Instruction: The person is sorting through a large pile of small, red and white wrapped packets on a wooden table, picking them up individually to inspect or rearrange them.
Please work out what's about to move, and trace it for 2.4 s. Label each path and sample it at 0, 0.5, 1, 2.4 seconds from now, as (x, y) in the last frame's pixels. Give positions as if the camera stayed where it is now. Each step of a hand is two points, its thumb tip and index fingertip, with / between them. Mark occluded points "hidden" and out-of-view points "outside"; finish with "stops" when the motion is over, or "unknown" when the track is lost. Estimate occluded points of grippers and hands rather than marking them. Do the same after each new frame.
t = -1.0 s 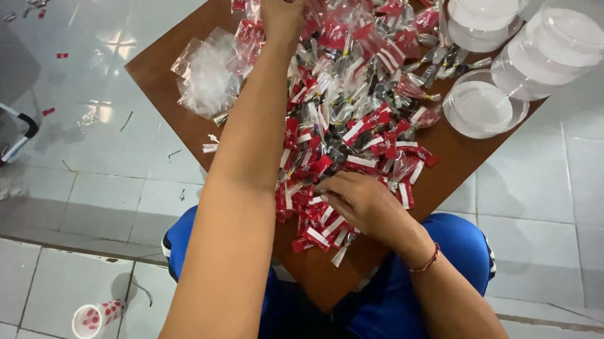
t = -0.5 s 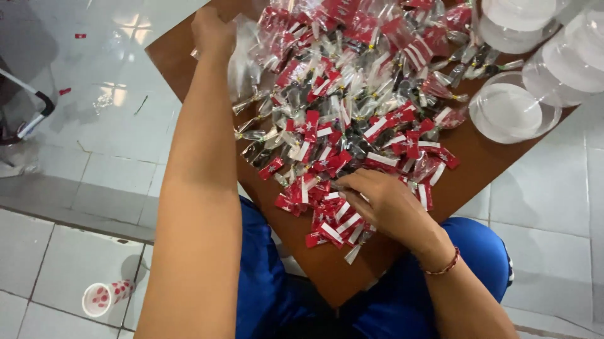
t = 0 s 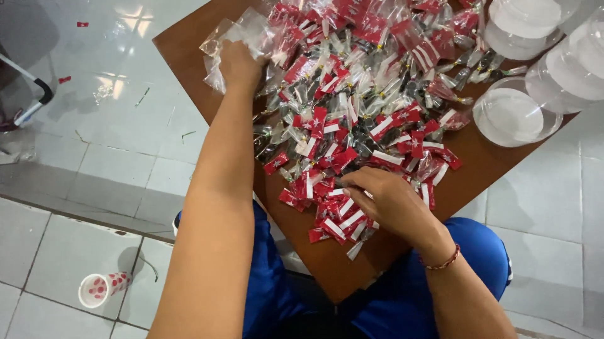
small clear plastic bag: hidden hidden (249, 36) (361, 174)
left hand: (269, 55)/(250, 61) (258, 81)/(263, 47) (253, 73)/(256, 71) (358, 157)/(357, 167)
right hand: (347, 193)/(340, 183) (351, 194)/(341, 185) (348, 193)/(340, 184) (371, 152)/(372, 165)

